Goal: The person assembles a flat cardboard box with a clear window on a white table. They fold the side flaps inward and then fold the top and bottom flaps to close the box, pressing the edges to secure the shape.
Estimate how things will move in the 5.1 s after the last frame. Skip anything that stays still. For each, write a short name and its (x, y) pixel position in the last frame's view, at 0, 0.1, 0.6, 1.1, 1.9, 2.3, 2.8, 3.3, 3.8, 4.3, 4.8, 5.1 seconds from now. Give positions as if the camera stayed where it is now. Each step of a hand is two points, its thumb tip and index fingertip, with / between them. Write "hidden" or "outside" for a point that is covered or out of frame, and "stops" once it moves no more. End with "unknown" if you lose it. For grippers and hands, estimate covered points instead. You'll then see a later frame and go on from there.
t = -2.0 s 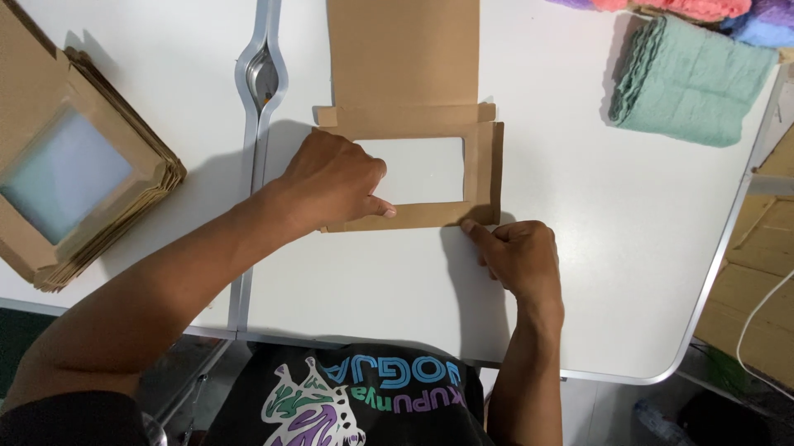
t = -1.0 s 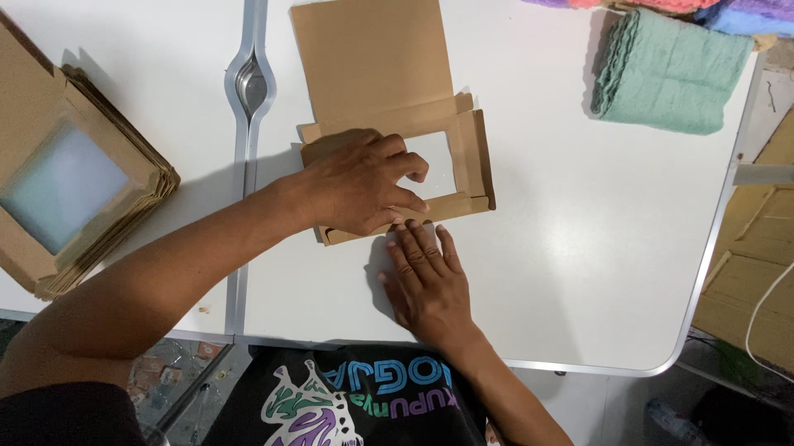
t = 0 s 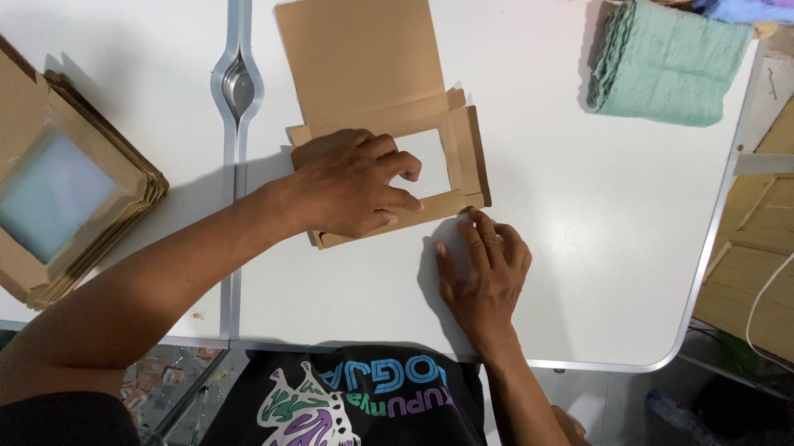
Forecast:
left hand: (390, 215)/(404, 212) (389, 219)/(404, 212) (390, 217)/(404, 212) (388, 218)/(402, 212) (382, 219)/(413, 205) (382, 220)/(416, 204) (383, 219)/(417, 205) (383, 217)/(412, 203) (424, 199)/(427, 181) (423, 197)/(429, 174) (417, 205)/(423, 183) (382, 222)/(403, 189)
right hand: (441, 241)/(461, 224) (439, 247)/(454, 223) (435, 233)/(453, 213) (456, 232)/(481, 212) (473, 219)/(459, 204) (455, 226)/(457, 214) (424, 237)/(427, 207) (433, 223)/(455, 198) (408, 236)/(410, 210) (337, 264)/(347, 222) (343, 272)/(341, 235) (340, 268)/(335, 229)

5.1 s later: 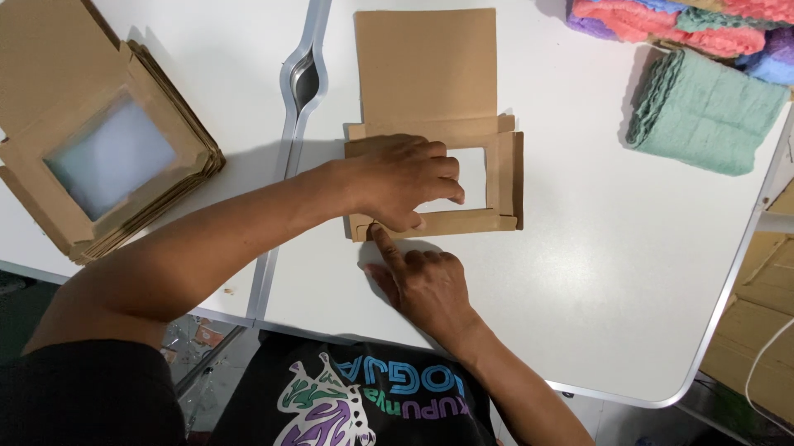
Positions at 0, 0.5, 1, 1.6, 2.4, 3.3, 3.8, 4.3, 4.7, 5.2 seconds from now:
flat cardboard box with clear window: (431, 126) (432, 128) (427, 127) (442, 113) (457, 101) (456, 97) (456, 96) (461, 99) (462, 97) (465, 92)
left hand: (419, 228)/(442, 199) (400, 227)/(436, 204) (391, 220)/(433, 204) (428, 250)/(449, 227) (429, 271)/(427, 222) (426, 268)/(415, 224) (427, 262)/(419, 216) (421, 254)/(404, 213) (391, 221)/(406, 205) (380, 184)/(385, 180)
right hand: (374, 267)/(374, 229) (381, 273)/(396, 237) (456, 252)/(471, 229) (461, 233)/(484, 220) (458, 233)/(465, 211) (454, 227)/(464, 207) (454, 223)/(465, 200) (454, 221)/(463, 204) (417, 191)/(426, 190) (403, 185)/(433, 197)

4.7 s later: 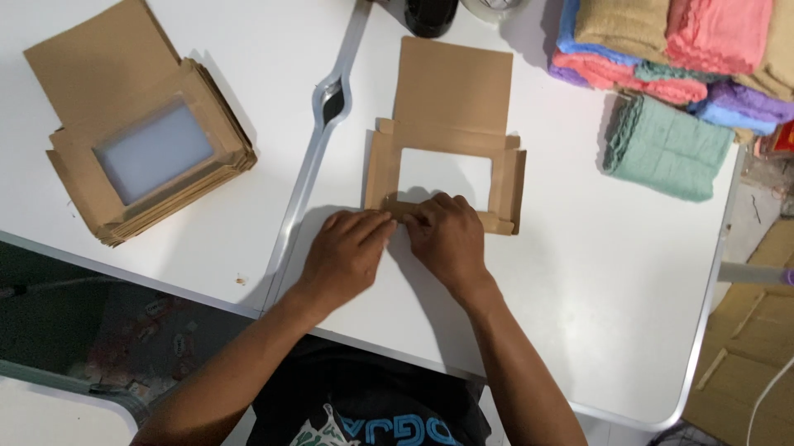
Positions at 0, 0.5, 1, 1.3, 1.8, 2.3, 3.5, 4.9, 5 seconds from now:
left hand: (383, 239)/(397, 225) (376, 206)/(380, 204) (377, 211)/(379, 205) (377, 211)/(376, 205) (377, 209)/(388, 212) (367, 211)/(392, 217) (460, 223)/(451, 223) stops
right hand: (408, 216)/(416, 216) (396, 208)/(421, 221) (391, 208)/(421, 222) (391, 218)/(421, 223) (401, 235)/(403, 219) (468, 246)/(482, 232) (484, 237)/(489, 224) (469, 243)/(488, 227) (469, 241)/(482, 221)

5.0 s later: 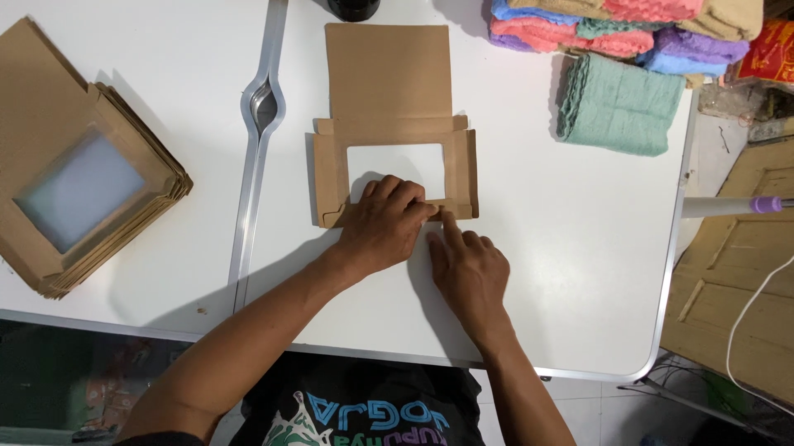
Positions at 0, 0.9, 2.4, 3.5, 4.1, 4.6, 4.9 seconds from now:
left hand: (422, 216)/(420, 218) (353, 232)/(355, 220) (366, 214)/(350, 219) (381, 199)/(365, 196) (379, 207)/(363, 199) stops
right hand: (435, 235)/(446, 213) (431, 233)/(442, 209) (427, 221)/(451, 209) (346, 214)/(383, 230) (369, 253)/(389, 221) (424, 241)/(444, 224) (445, 234)/(463, 224)

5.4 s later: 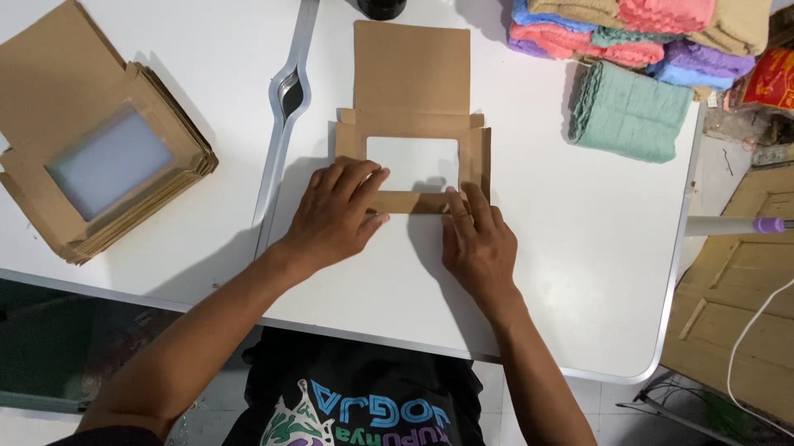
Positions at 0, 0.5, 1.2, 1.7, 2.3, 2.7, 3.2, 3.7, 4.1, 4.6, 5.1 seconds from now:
flat cardboard box with clear window: (412, 120) (413, 129) (407, 131) stops
left hand: (384, 217)/(388, 177) (382, 234)/(371, 236) (389, 228)/(375, 216) (389, 226)/(375, 215) (431, 282)/(440, 244) (394, 284)/(385, 244) (386, 266)/(377, 232) (368, 245)/(363, 240) (376, 233)/(371, 228) (370, 231)/(368, 227) (370, 225)/(364, 228)
right hand: (450, 215)/(448, 189) (447, 237)/(445, 231) (415, 236)/(416, 227) (423, 247)/(435, 227) (446, 244)/(461, 229) (450, 242)/(462, 230) (440, 244)/(449, 229) (433, 243)/(427, 235) (423, 238)/(414, 230) (421, 239)/(415, 230) (429, 225)/(427, 235)

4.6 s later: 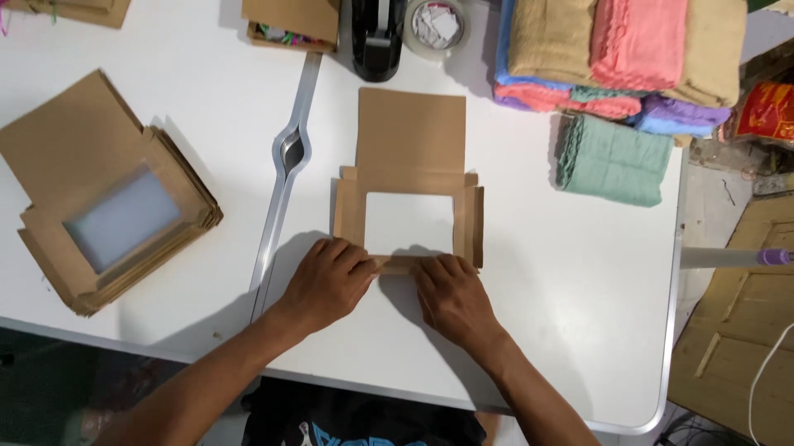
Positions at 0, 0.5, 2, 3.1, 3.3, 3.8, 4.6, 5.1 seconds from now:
flat cardboard box with clear window: (409, 181) (406, 183) (402, 237) (411, 231) stops
left hand: (371, 273)/(369, 269) (371, 267)/(366, 270) (322, 258)/(335, 248) (326, 291)/(319, 288) (329, 290)/(317, 289) stops
right hand: (420, 280)/(414, 272) (427, 267)/(426, 276) (399, 310)/(390, 304) (386, 309)/(377, 305) (385, 309)/(376, 305) stops

